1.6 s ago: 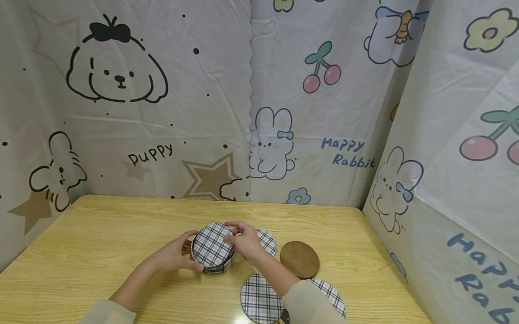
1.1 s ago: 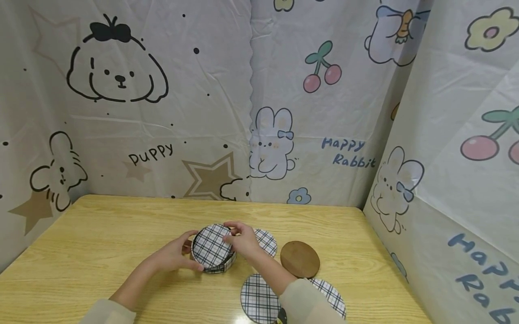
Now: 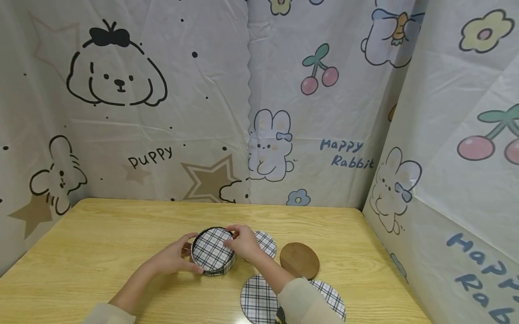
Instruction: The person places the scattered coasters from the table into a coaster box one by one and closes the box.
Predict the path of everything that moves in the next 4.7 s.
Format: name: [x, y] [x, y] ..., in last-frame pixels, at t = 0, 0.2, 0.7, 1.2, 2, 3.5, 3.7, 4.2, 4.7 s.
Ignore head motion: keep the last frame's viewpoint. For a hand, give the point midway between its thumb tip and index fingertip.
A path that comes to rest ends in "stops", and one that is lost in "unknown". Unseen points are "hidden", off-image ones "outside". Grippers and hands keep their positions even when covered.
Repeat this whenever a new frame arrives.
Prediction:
right hand: [225, 233] [225, 234] [226, 236] [241, 236] [285, 252] [316, 289] [318, 289] [319, 284] [316, 280]

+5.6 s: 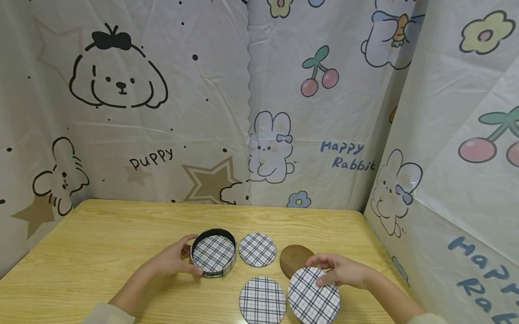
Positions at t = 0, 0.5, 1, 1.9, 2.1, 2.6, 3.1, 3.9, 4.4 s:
round plaid coaster: [314, 295] [303, 287] [293, 281] [277, 270] [273, 267] [263, 262] [252, 256] [233, 251] [226, 249]
right hand: [309, 271] [301, 262] [293, 257] [279, 248] [277, 246] [268, 243] [258, 237] [240, 231] [233, 230]

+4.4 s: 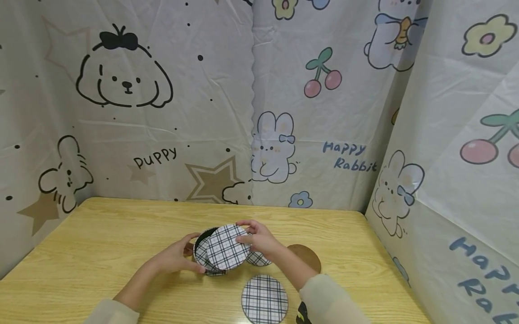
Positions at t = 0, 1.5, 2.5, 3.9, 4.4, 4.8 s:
round plaid coaster: [229, 248] [216, 246] [215, 247] stops
right hand: [236, 229] [224, 229] [223, 231] [225, 234] [236, 230] [253, 230]

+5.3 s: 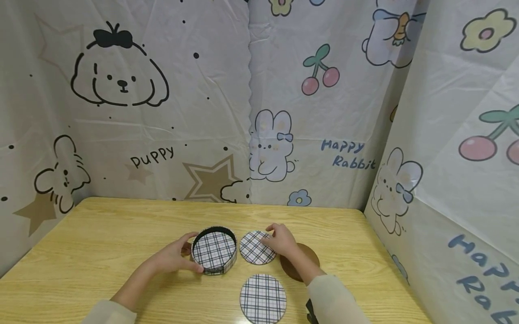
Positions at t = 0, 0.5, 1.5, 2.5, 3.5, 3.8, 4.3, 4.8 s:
round plaid coaster: [258, 248] [258, 248] [256, 244] [260, 237] [250, 236] [244, 235] [234, 236] [224, 239]
right hand: [264, 233] [264, 237] [262, 231] [264, 223] [256, 220] [251, 219] [241, 221] [233, 223]

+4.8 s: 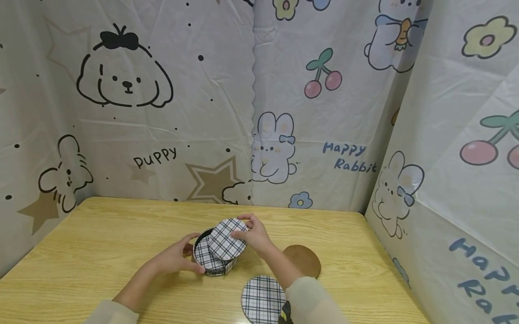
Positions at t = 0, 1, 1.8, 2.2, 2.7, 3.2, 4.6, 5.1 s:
round plaid coaster: [229, 239] [215, 245] [215, 246] stops
right hand: [235, 224] [221, 229] [220, 230] [221, 232] [222, 233] [222, 233] [231, 236] [242, 240]

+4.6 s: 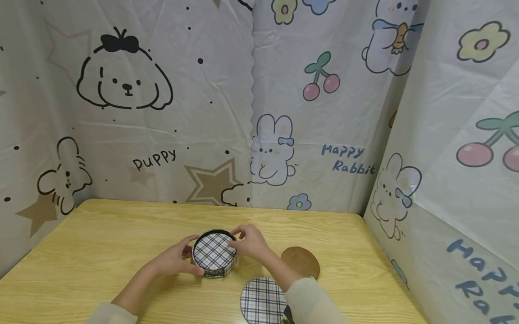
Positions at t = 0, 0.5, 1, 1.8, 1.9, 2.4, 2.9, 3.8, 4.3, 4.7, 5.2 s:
round plaid coaster: [263, 302] [263, 302] [263, 302] [263, 302] [263, 302] [266, 301] [268, 300] [268, 297] [266, 293] [263, 286] [257, 276]
right hand: [230, 237] [241, 242] [249, 258] [262, 282] [262, 284] [264, 287] [268, 283] [269, 273] [268, 267] [266, 262] [261, 254]

